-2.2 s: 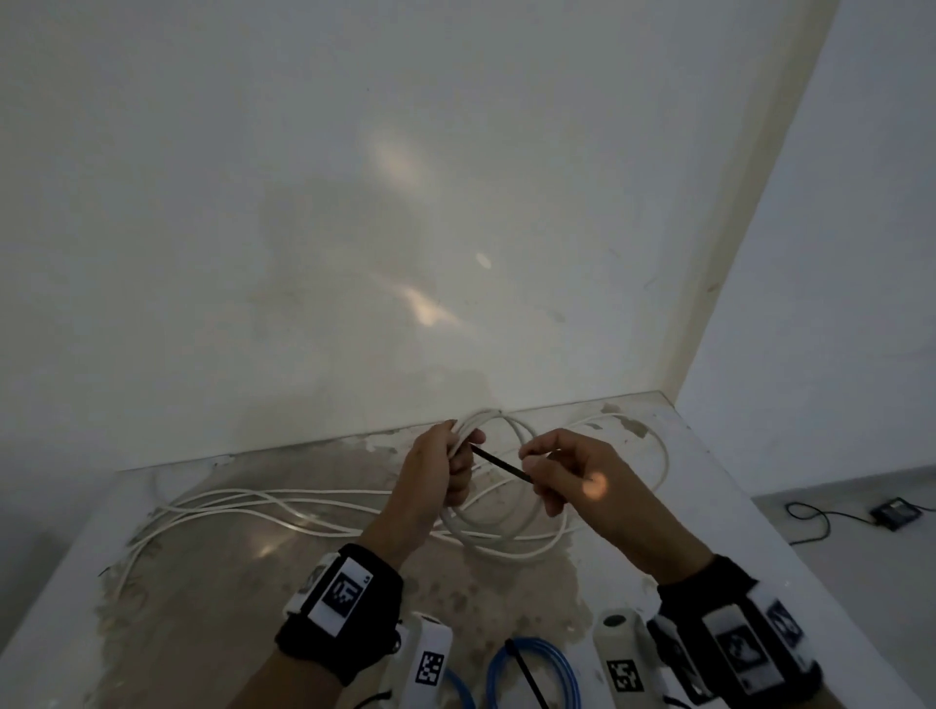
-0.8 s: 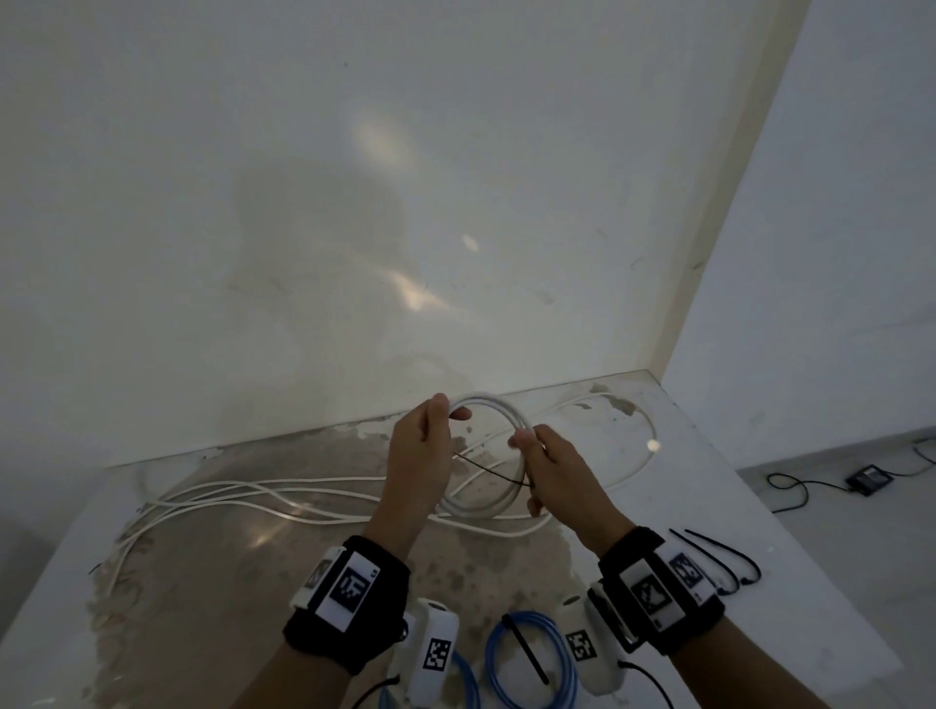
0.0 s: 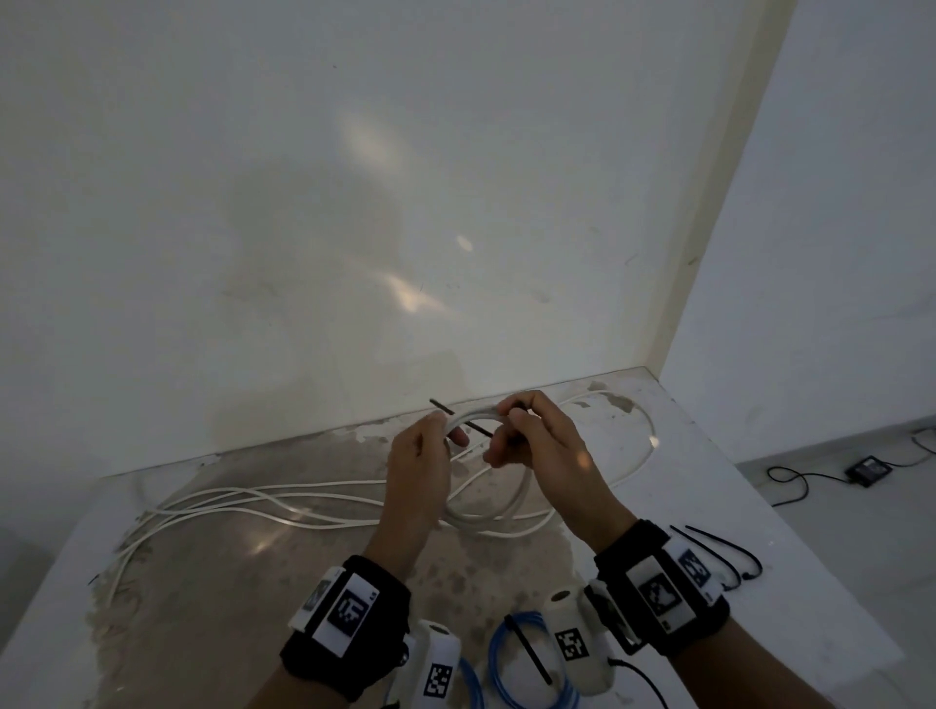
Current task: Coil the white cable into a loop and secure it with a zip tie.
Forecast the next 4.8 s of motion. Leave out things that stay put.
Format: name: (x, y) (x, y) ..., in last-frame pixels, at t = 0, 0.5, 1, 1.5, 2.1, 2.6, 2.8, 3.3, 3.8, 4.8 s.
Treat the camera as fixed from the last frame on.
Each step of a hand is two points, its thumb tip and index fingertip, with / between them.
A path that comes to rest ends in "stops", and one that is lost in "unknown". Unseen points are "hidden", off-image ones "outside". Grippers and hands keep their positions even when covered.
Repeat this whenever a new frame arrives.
short white cable: (484, 468) (487, 486) (485, 495) (479, 507) (476, 509) (481, 514) (478, 519) (480, 510) (489, 515) (498, 515)
black zip tie: (465, 420) (479, 412) (485, 422) (488, 430) (486, 435) (471, 440) (476, 443) (494, 434) (511, 433) (525, 426)
left hand: (432, 415)/(462, 450) (459, 413)/(484, 395) (469, 424)/(489, 394) (469, 431)/(491, 407) (464, 430)/(488, 416) (463, 433)/(486, 424) (468, 435)/(492, 427) (449, 431)/(471, 415) (517, 450)/(509, 428) (517, 462)/(513, 450)
right hand: (519, 412)/(499, 421) (519, 412)/(503, 397) (512, 413)/(506, 397) (511, 411)/(505, 394) (499, 418)/(497, 408) (497, 416)/(493, 417) (486, 425)/(482, 414) (513, 412)/(511, 419) (525, 412)/(526, 418) (534, 413)/(533, 426)

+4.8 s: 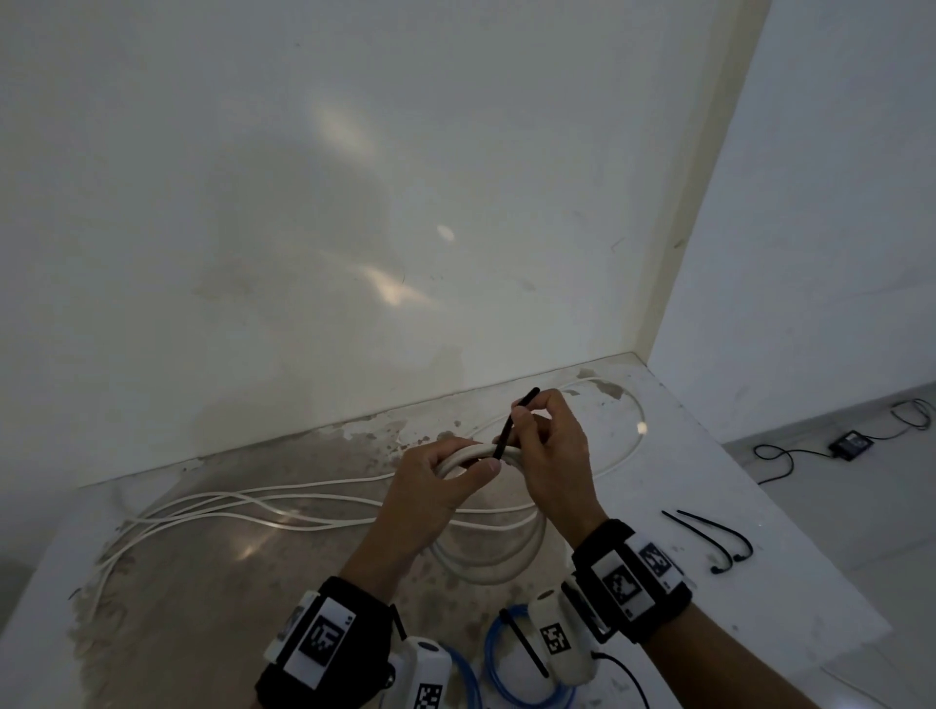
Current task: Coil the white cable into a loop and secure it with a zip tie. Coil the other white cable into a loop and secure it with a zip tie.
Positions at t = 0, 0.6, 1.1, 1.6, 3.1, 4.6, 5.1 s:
short white cable: (487, 515) (485, 518) (487, 519) (485, 514) (317, 675) outside outside
black zip tie: (512, 421) (496, 411) (512, 417) (505, 406) (335, 578) (325, 638) (325, 638)
left hand: (504, 460)/(500, 447) (500, 463)/(491, 461) (504, 469)/(498, 450) (488, 455)/(487, 445) (267, 648)/(292, 655) unknown
right hand: (521, 407)/(520, 420) (495, 422)/(495, 431) (510, 422)/(512, 431) (496, 426)/(493, 442) (486, 549)/(480, 561) unknown

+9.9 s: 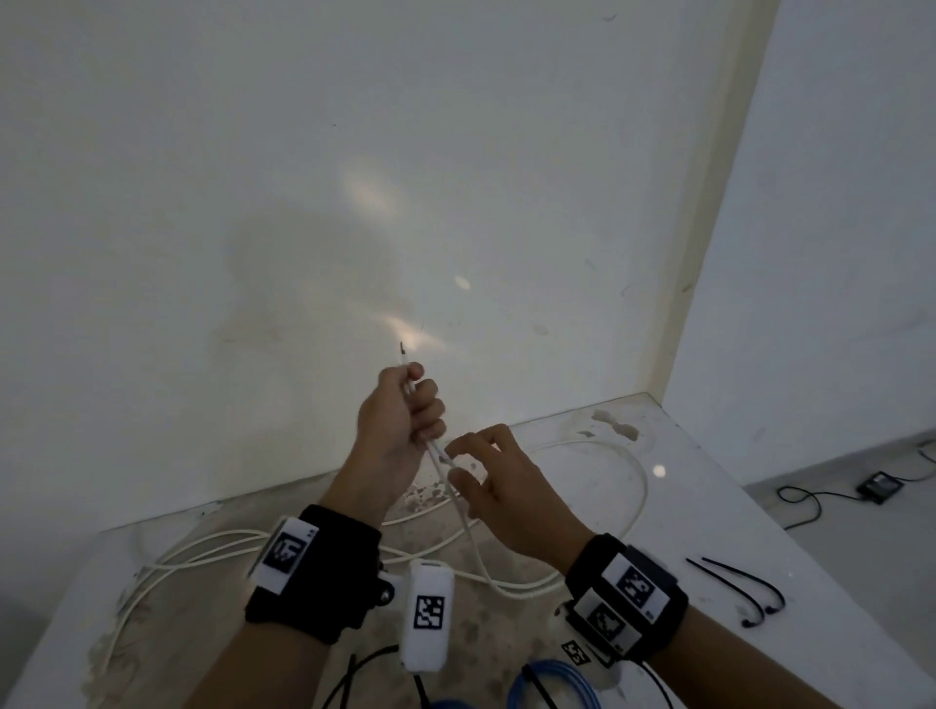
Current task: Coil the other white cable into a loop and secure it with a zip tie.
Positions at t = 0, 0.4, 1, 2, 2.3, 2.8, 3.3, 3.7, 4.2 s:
long white cable: (446, 468) (444, 430) (444, 434) (434, 421) (379, 407) (405, 430) (401, 414) (409, 431) (410, 449)
left hand: (413, 371)/(423, 378) (395, 358)/(374, 387) (390, 372)/(381, 401) (382, 371)/(375, 389) (324, 371)/(307, 396) (352, 387)/(342, 408) (365, 382)/(377, 397) (358, 386)/(351, 411) (350, 401)/(368, 427)
right hand: (452, 466)/(447, 458) (453, 489)/(441, 516) (595, 366)/(596, 390) (479, 522)/(480, 520) (560, 464)/(558, 500) (533, 346)/(524, 363) (398, 455)/(379, 430) (457, 425)/(464, 425) (447, 407)/(446, 454)

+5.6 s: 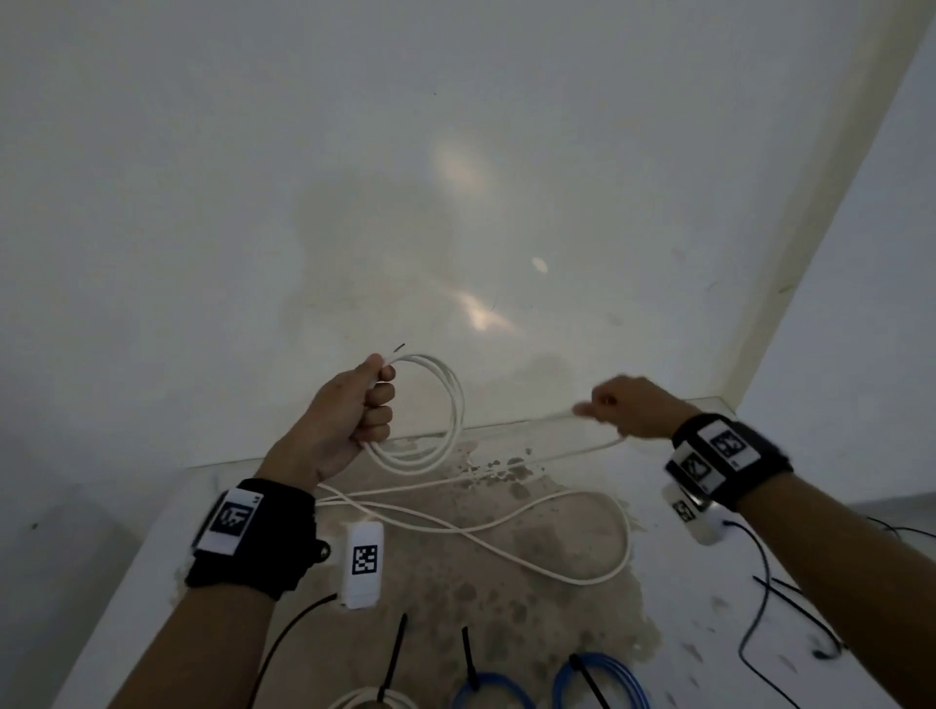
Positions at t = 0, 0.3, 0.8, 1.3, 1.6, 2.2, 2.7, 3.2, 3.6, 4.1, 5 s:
long white cable: (414, 415) (459, 396) (426, 362) (450, 385) (460, 415) (384, 347) (483, 420) (374, 377) (365, 387) (453, 429) (428, 421)
left hand: (374, 355)/(381, 378) (411, 350)/(424, 370) (366, 333)/(383, 347) (408, 344)/(422, 379) (416, 366)/(417, 362) (327, 308)/(347, 319) (459, 372)/(486, 402) (315, 328)/(329, 350) (312, 334)/(336, 359) (420, 367)/(437, 403) (406, 363)/(426, 399)
right hand: (576, 415)/(613, 431) (492, 318)/(476, 340) (532, 380)/(548, 346) (472, 369)/(482, 385) (477, 373)/(497, 398) (538, 427)/(533, 445) (489, 371)/(493, 366) (560, 411)/(547, 426) (460, 492)/(455, 500) (452, 355)/(465, 359) (466, 526)/(468, 527)

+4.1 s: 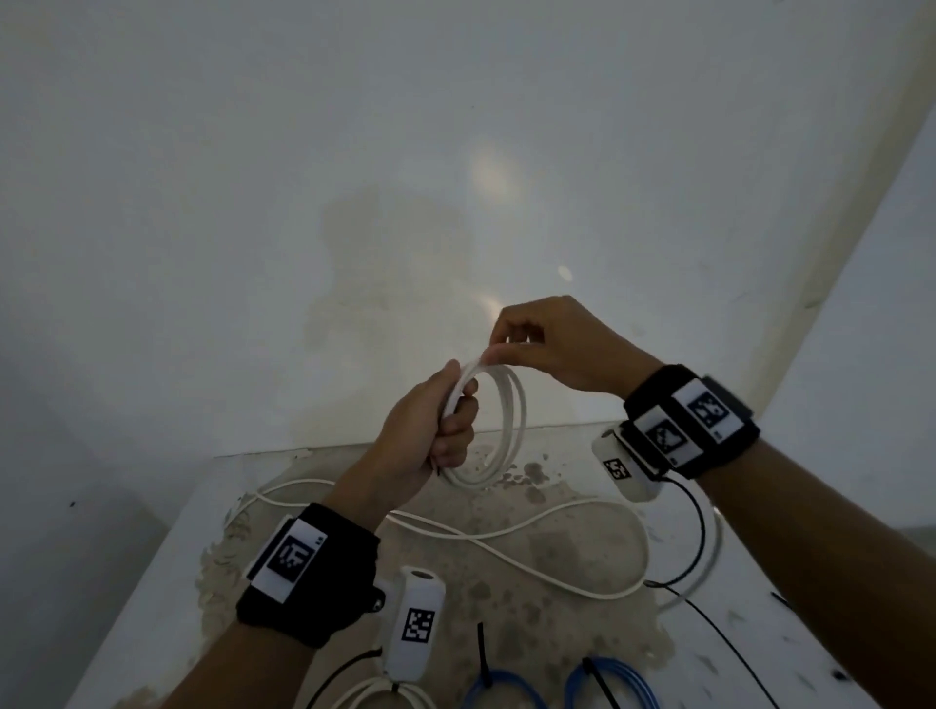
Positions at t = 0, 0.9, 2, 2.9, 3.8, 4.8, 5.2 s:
long white cable: (483, 424) (459, 415) (598, 494) (626, 495) (703, 502) outside outside
black zip tie: (828, 626) (828, 626) (828, 626) (828, 626) (828, 626) (839, 639) (807, 635)
left hand: (454, 363)/(469, 398) (438, 360)/(456, 395) (567, 407)/(579, 448) (586, 434)/(605, 464) (650, 432)/(668, 478) (865, 671)/(832, 644) (788, 622)/(777, 621)
right hand: (485, 353)/(496, 358) (495, 514)/(495, 517) (605, 413)/(597, 455) (675, 481)/(627, 487) (752, 470)/(750, 504) outside outside

